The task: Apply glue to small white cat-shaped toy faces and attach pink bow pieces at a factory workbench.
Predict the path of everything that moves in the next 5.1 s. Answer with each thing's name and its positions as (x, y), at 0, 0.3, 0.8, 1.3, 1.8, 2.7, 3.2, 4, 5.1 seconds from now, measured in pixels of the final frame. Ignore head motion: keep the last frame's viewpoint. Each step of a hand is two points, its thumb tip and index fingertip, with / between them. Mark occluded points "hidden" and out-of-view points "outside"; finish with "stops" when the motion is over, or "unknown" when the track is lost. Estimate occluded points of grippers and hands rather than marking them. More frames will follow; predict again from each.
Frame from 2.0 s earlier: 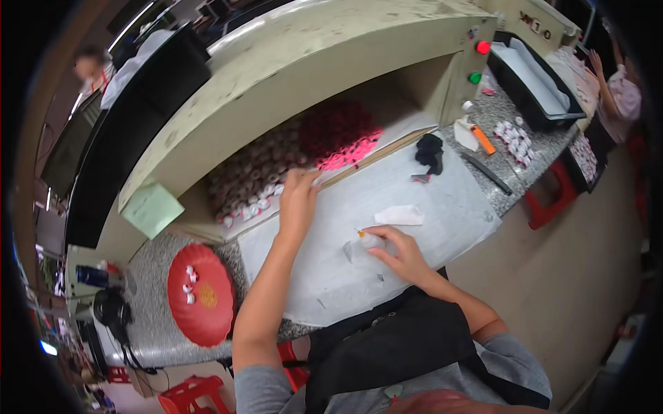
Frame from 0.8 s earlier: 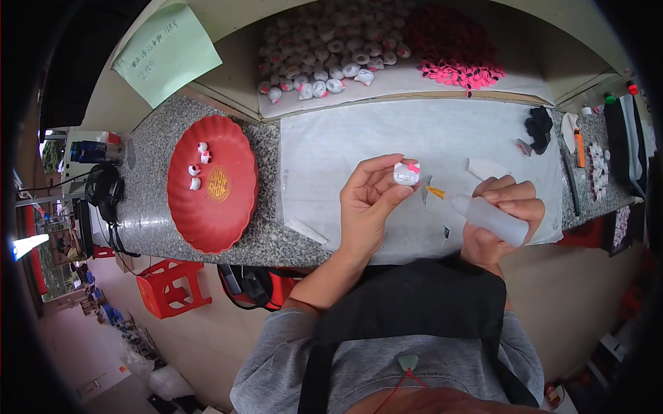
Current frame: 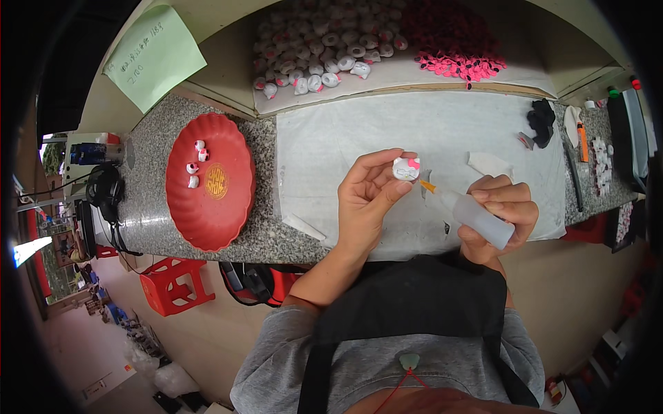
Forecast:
translucent glue bottle with orange nozzle: (477, 216) (476, 218) (476, 218) (478, 217) (476, 217) (503, 198) (446, 61) (496, 143) (475, 187)
white toy cat head: (406, 168) (407, 168) (408, 168) (408, 168) (411, 170) (398, 163) (380, 166) (386, 170) (422, 185)
small pink and black piece: hidden hidden hidden hidden hidden hidden hidden (462, 138) (424, 187)
right hand: (452, 238)/(494, 206) (452, 237)/(494, 208) (451, 237)/(493, 208) (445, 231)/(496, 208) (442, 234)/(493, 209) (481, 206)/(517, 187) (440, 69)/(441, 52) (462, 148)/(465, 132) (438, 189)/(443, 184)

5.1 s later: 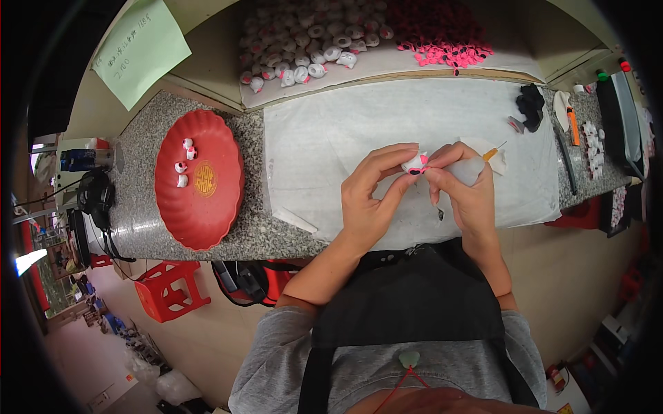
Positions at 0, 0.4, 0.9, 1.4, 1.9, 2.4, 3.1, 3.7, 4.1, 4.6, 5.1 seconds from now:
translucent glue bottle with orange nozzle: (467, 170) (456, 183) (465, 184) (467, 182) (461, 180) (469, 176) (462, 169) (465, 163) (505, 169) (503, 197) (488, 210)
white toy cat head: (414, 164) (418, 171) (424, 181) (426, 177) (419, 180) (421, 181) (264, 179) (192, 181) stops
white toy cat head: hidden hidden hidden hidden hidden hidden hidden (372, 100) (400, 152) (403, 162) (401, 163)
small pink and black piece: (415, 172) (417, 182) (425, 191) (425, 186) (421, 188) hidden hidden hidden hidden hidden hidden
left hand: (411, 177)/(409, 150) (412, 185)/(412, 158) (413, 195)/(418, 171) (417, 190)/(419, 165) (419, 192)/(420, 168) (425, 191)/(427, 167) (265, 124)/(259, 104) (370, 112)/(371, 93) (387, 151)/(399, 134) (403, 179)/(399, 150) (401, 179)/(393, 147)
right hand: (430, 173)/(435, 168) (420, 189)/(424, 158) (429, 194)/(427, 169) (432, 188)/(428, 166) (429, 189)/(425, 168) (437, 185)/(434, 163) (437, 178)/(437, 140) (461, 175)/(460, 146) (498, 187)/(507, 158) (492, 206)/(516, 186) (465, 230)/(503, 200)

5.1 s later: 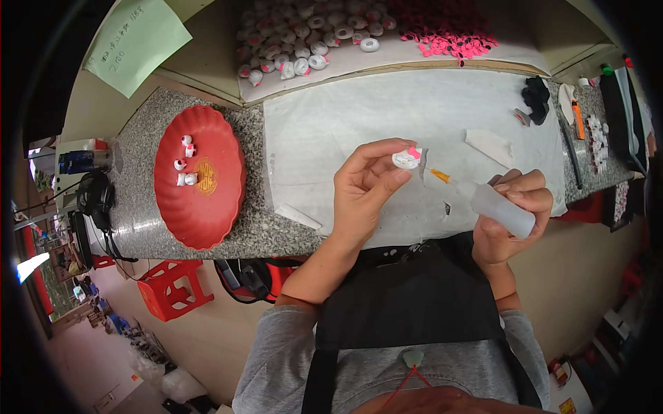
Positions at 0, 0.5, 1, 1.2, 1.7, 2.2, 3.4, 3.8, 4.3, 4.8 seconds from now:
translucent glue bottle with orange nozzle: (497, 207) (479, 218) (482, 221) (480, 219) (480, 222) (471, 221) (502, 91) (473, 168) (465, 170) (460, 181)
white toy cat head: (406, 158) (408, 162) (408, 162) (409, 162) (413, 163) (414, 164) (389, 150) (410, 157) (413, 164) (426, 178)
small pink and black piece: hidden hidden hidden hidden hidden hidden (460, 92) (420, 176) (413, 172) (423, 187)
left hand: (406, 175)/(398, 142) (410, 181)/(400, 144) (409, 181)/(399, 145) (410, 180)/(401, 146) (414, 182)/(406, 148) (414, 181)/(411, 153) (397, 168)/(380, 137) (407, 172)/(404, 149) (414, 179)/(409, 153) (419, 192)/(419, 167)
right hand: (474, 228)/(512, 197) (449, 232)/(493, 208) (455, 234)/(497, 213) (454, 232)/(496, 211) (454, 234)/(496, 211) (447, 232)/(486, 212) (472, 94)/(475, 89) (437, 177)/(443, 170) (429, 174)/(435, 166) (424, 198)/(425, 160)

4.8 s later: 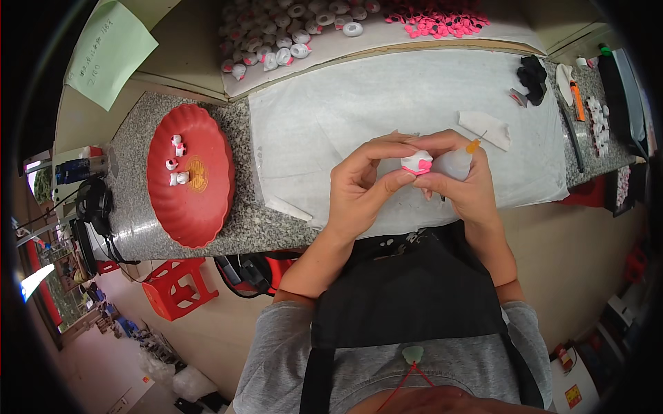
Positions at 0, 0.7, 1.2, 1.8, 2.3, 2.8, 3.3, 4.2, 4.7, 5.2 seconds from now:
translucent glue bottle with orange nozzle: (454, 165) (460, 173) (458, 168) (457, 162) (455, 162) (446, 165) (462, 160) (522, 159) (487, 209) (480, 213)
white toy cat head: (416, 162) (425, 178) (422, 162) (421, 159) (420, 163) (344, 147) (184, 137) stops
white toy cat head: (352, 29) (352, 29) (352, 29) (352, 29) (352, 29) (352, 29) (351, 30) (399, 129) (403, 145) (405, 147)
small pink and black piece: (414, 172) (423, 188) (419, 171) (418, 167) (416, 173) hidden hidden hidden hidden hidden
left hand: (410, 178)/(409, 151) (415, 189)/(416, 169) (410, 175)/(411, 149) (411, 173)/(409, 147) (410, 176)/(409, 153) (319, 164)/(306, 148) (341, 35)/(347, 22) (406, 146)/(404, 113) (407, 161)/(394, 123) unknown
right hand: (416, 183)/(416, 143) (423, 191)/(419, 163) (425, 175)/(419, 146) (428, 169)/(414, 143) (422, 174)/(412, 147) (423, 173)/(413, 123) (460, 172)/(457, 138) (520, 178)/(528, 147) (461, 227)/(503, 198) (449, 227)/(496, 201)

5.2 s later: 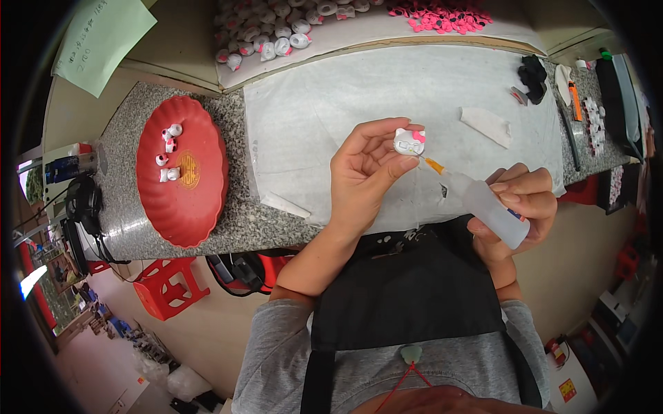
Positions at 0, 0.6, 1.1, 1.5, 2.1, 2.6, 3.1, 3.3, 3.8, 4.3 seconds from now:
translucent glue bottle with orange nozzle: (489, 210) (491, 210) (487, 212) (488, 199) (431, 31) (491, 70) (483, 162) (477, 161) (468, 158) (470, 171)
white toy cat head: (410, 141) (412, 144) (415, 148) (412, 142) (376, 124) (383, 127) (414, 139) (421, 144) (420, 150) (432, 169)
small pink and black piece: hidden hidden hidden hidden hidden (444, 59) (432, 161) (428, 159) (419, 159) (430, 179)
right hand: (457, 224)/(506, 198) (452, 225)/(505, 200) (448, 227)/(499, 199) (464, 209)/(509, 188) (430, 36)/(429, 19) (456, 69)/(457, 63) (445, 165)/(450, 157) (440, 165)/(446, 159) (432, 166)/(442, 141) (435, 183)/(437, 158)

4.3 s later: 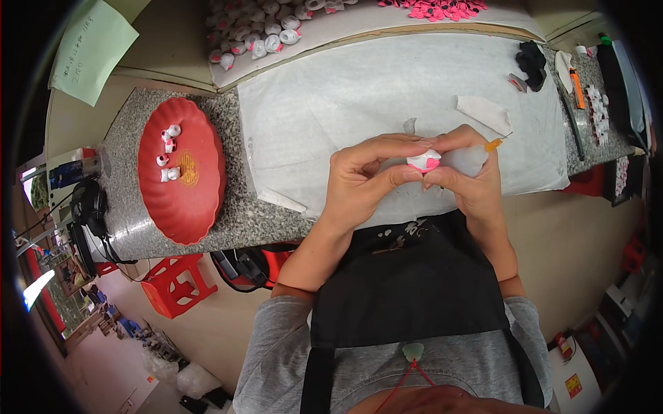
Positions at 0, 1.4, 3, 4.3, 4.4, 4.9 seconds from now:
translucent glue bottle with orange nozzle: (465, 160) (462, 149) (469, 135) (497, 193) (496, 196) (485, 208)
white toy cat head: (424, 159) (416, 145) (207, 172) stops
small pink and black piece: (423, 170) (418, 154) (202, 172) hidden hidden hidden
left hand: (416, 175)/(421, 145) (414, 158)/(415, 129) (321, 24)/outside (395, 154)/(390, 121) (395, 155)/(390, 122) (402, 159)/(389, 113)
right hand: (429, 174)/(430, 148) (427, 156)/(424, 130) (455, 143)/(460, 105) (472, 214)/(516, 178) (463, 220)/(514, 184) (455, 227)/(500, 194)

